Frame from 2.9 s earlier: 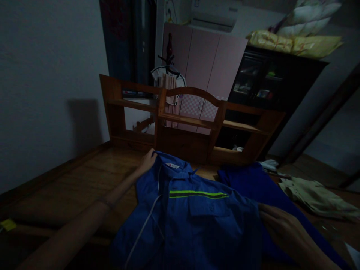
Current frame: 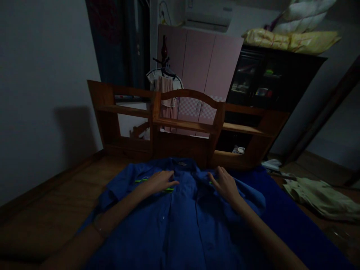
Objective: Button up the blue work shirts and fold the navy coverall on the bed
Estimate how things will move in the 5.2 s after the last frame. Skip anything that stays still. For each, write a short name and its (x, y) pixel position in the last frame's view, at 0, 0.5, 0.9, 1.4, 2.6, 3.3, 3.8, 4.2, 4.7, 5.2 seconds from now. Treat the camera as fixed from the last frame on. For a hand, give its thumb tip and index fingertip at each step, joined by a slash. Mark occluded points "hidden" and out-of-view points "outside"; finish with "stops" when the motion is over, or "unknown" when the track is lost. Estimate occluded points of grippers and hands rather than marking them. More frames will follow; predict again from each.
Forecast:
blue work shirt with neon stripes: (181, 218) (180, 217) (179, 210) (181, 210) (185, 212) (182, 214) stops
left hand: (177, 183)/(173, 180) (170, 177)/(173, 172) (173, 182)/(172, 181) (176, 184)/(182, 173) (185, 176)/(183, 176) (183, 179)/(181, 180) (182, 178)/(181, 180) (182, 178)/(181, 180) stops
right hand: (211, 174)/(214, 174) (203, 174)/(202, 177) (189, 182)/(190, 167) (189, 189)/(195, 166) (197, 185)/(191, 180) stops

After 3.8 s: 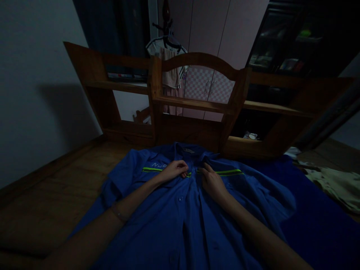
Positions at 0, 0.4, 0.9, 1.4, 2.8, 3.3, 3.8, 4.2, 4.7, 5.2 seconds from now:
left hand: (190, 168)/(188, 170) (190, 168)/(188, 170) (190, 169)/(188, 170) (190, 172)/(188, 171) (192, 173)/(190, 173) (188, 174)/(189, 171) (191, 175)/(190, 170) (197, 171)/(198, 167) (198, 177)/(195, 174) (196, 176)/(196, 173)
right hand: (205, 176)/(199, 168) (205, 177)/(199, 170) (206, 175)/(200, 171) (205, 176)/(198, 168) (194, 176)/(193, 174) (194, 177)/(193, 172) (196, 175)/(195, 174) (202, 170)/(200, 170) (199, 173)/(198, 175) (199, 173)/(197, 175)

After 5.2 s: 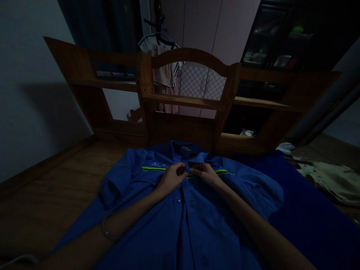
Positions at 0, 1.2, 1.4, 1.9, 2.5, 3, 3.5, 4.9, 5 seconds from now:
blue work shirt with neon stripes: (183, 210) (181, 207) (184, 196) (179, 196) (181, 189) (181, 194) (178, 197) (179, 200) (179, 200)
left hand: (187, 173)/(187, 170) (164, 139)/(165, 140) (168, 122)/(172, 122) (175, 153)/(179, 145) (176, 172)/(179, 170) (178, 173)/(179, 171) (176, 172)/(179, 171) (184, 172)/(182, 171) (184, 172)/(182, 171)
right hand: (190, 170)/(189, 172) (220, 158)/(214, 154) (227, 135)/(223, 133) (202, 160)/(196, 152) (188, 175)/(185, 176) (187, 177)/(182, 176) (187, 172)/(181, 170) (184, 176)/(185, 173) (185, 176)/(185, 173)

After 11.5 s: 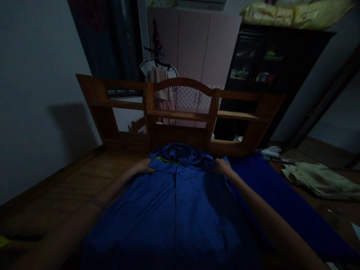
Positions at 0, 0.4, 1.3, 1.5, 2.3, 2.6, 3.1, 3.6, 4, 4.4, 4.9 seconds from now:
blue work shirt with neon stripes: (177, 205) (183, 190) (177, 187) (177, 185) (178, 191) stops
left hand: (154, 171)/(153, 164) (159, 146)/(158, 140) (179, 173)/(178, 174) (178, 171)/(178, 174) (179, 180)/(184, 175) (178, 182)/(180, 180) (178, 183)/(180, 182) (181, 178)/(182, 177) (183, 175)/(183, 179) (184, 177)/(181, 177) (183, 178)/(182, 178)
right hand: (212, 169)/(215, 165) (220, 143)/(219, 141) (189, 180)/(184, 182) (189, 181)/(183, 182) (187, 181)/(184, 178) (186, 181)/(183, 181) (185, 182)/(184, 181) (185, 178)/(186, 178) stops

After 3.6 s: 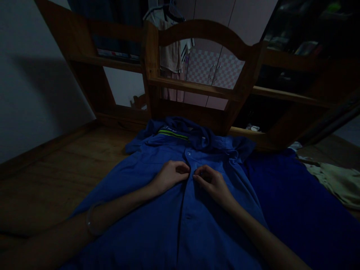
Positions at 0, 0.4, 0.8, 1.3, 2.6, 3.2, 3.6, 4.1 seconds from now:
left hand: (190, 175)/(191, 174) (194, 172)/(191, 176) (193, 175)/(190, 173) (192, 175)/(190, 174) (193, 179)/(194, 175) (192, 179)/(189, 178) (191, 180)/(188, 179) (188, 160)/(188, 159)
right hand: (195, 177)/(196, 176) (195, 179)/(195, 178) (195, 180)/(195, 177) (194, 179)/(195, 176) (197, 174)/(197, 177) (197, 175)/(196, 177) (196, 176)/(196, 177) (206, 175)/(203, 175)

